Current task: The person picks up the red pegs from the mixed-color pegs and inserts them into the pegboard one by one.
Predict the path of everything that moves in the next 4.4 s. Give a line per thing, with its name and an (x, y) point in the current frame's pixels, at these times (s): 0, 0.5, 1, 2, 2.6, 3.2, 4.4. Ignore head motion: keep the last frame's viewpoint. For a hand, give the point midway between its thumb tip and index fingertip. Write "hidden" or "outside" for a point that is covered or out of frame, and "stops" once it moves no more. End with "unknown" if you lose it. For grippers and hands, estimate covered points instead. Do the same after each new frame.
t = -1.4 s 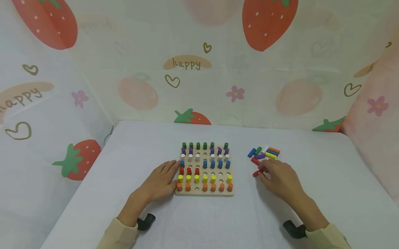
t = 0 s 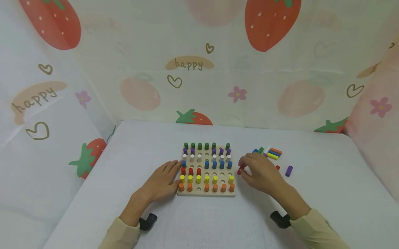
red wooden peg: (240, 170) (233, 170) (225, 169) (210, 171) (206, 171) stops
right hand: (234, 167) (228, 167) (219, 167) (206, 168) (202, 168) (203, 169) (224, 170)

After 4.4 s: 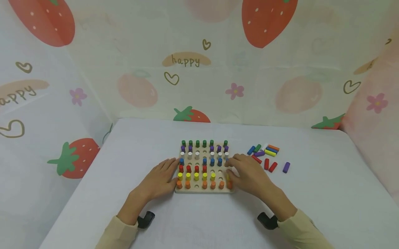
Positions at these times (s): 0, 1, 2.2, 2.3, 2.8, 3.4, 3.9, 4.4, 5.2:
red wooden peg: (273, 167) hidden (274, 169) (275, 170) (277, 171) (276, 173) (275, 174) (274, 174) (271, 175)
right hand: (222, 168) (248, 168) (263, 169) (263, 169) (265, 170) (264, 172) (271, 174) (270, 172) (265, 172)

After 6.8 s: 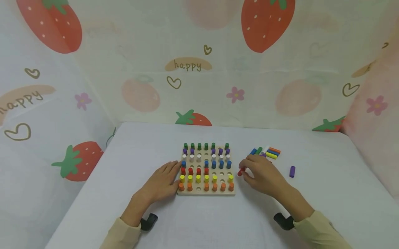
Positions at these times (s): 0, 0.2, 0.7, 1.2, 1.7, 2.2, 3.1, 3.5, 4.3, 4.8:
red wooden peg: (241, 172) (237, 172) (230, 171) (222, 168) (216, 170) stops
right hand: (236, 170) (232, 169) (224, 169) (216, 166) (211, 167) (210, 169) (213, 171) (223, 170) (247, 168) (257, 167)

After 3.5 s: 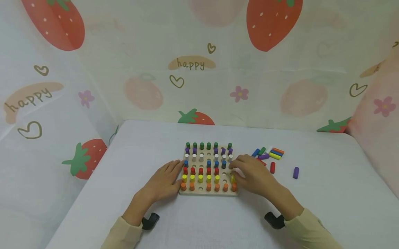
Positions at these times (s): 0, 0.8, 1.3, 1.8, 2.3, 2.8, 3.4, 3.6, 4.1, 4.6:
red wooden peg: (272, 167) (273, 168) (273, 169) (273, 167) (272, 166) (273, 167) (269, 168) (265, 169) (248, 167) (232, 168)
right hand: (226, 170) (250, 168) (260, 168) (265, 166) (268, 170) (270, 169) (264, 167) (260, 166) (242, 166) (226, 167)

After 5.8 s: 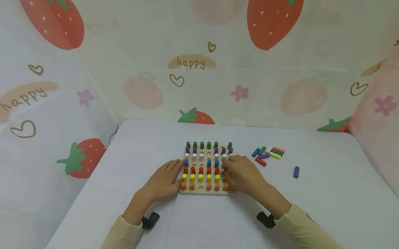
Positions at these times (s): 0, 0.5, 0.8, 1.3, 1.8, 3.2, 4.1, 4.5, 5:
red wooden peg: (261, 162) (261, 162) (261, 162) (261, 161) (261, 161) (260, 161) (253, 167) (247, 169) (239, 170)
right hand: (219, 170) (222, 164) (233, 162) (244, 162) (255, 160) (257, 161) (248, 165) (242, 166) (231, 168)

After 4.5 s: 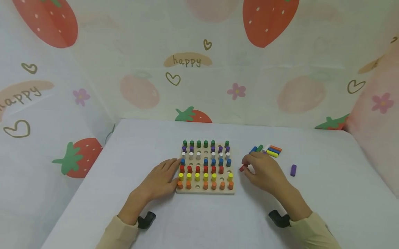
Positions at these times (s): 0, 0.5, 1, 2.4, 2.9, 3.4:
red wooden peg: (244, 167) (236, 168) (229, 169) stops
right hand: (239, 165) (228, 167) (223, 168) (223, 167) (234, 162) (248, 158)

